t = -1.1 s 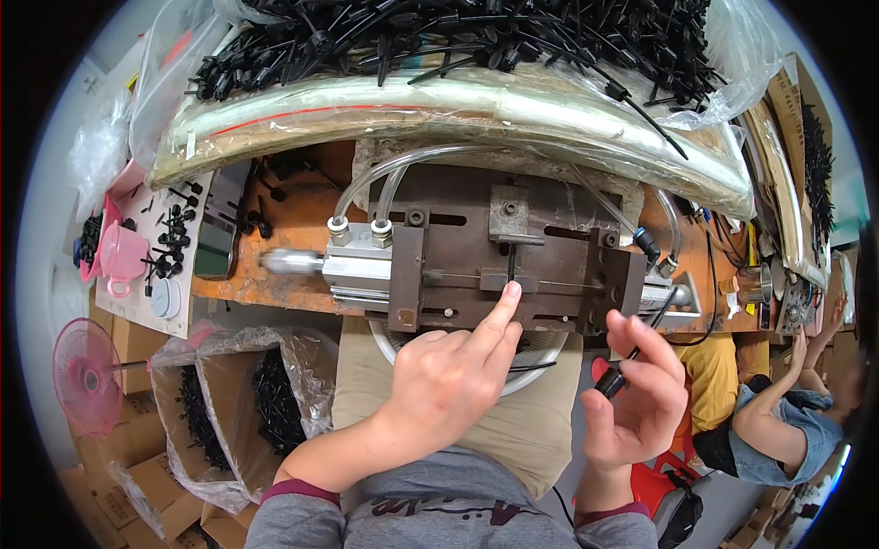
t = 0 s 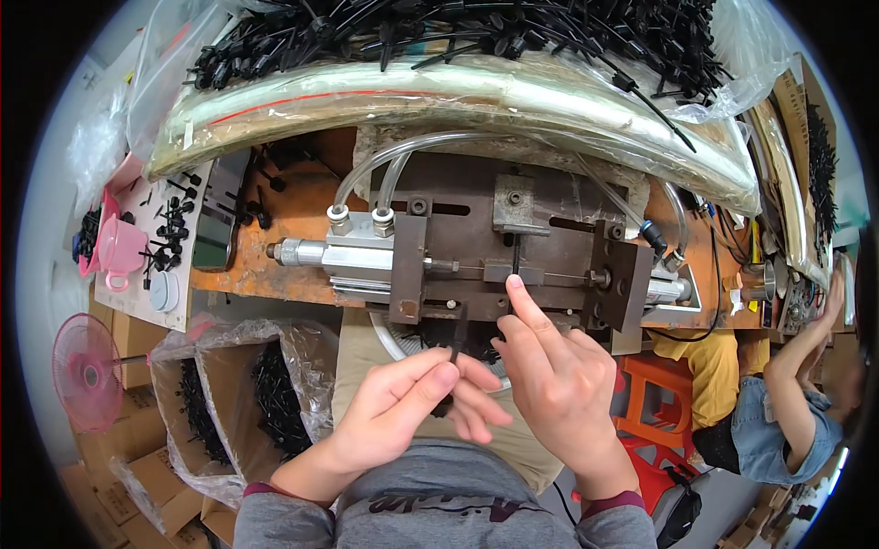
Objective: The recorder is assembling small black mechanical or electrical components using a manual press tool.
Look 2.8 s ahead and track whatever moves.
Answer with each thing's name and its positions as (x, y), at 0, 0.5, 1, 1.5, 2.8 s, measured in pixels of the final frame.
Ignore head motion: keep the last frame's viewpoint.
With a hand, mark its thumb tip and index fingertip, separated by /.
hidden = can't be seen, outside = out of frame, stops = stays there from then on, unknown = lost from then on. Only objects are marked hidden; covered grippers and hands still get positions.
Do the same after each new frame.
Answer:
black plastic component with thin stem: (450, 368) (473, 394) (344, 294) hidden hidden
left hand: (445, 366)/(487, 385) (462, 394)/(512, 414) (358, 330)/(387, 300) unknown
right hand: (516, 347)/(517, 329) (497, 344)/(465, 343) (533, 338)/(519, 306) (563, 370)/(562, 340) (553, 327)/(579, 272)

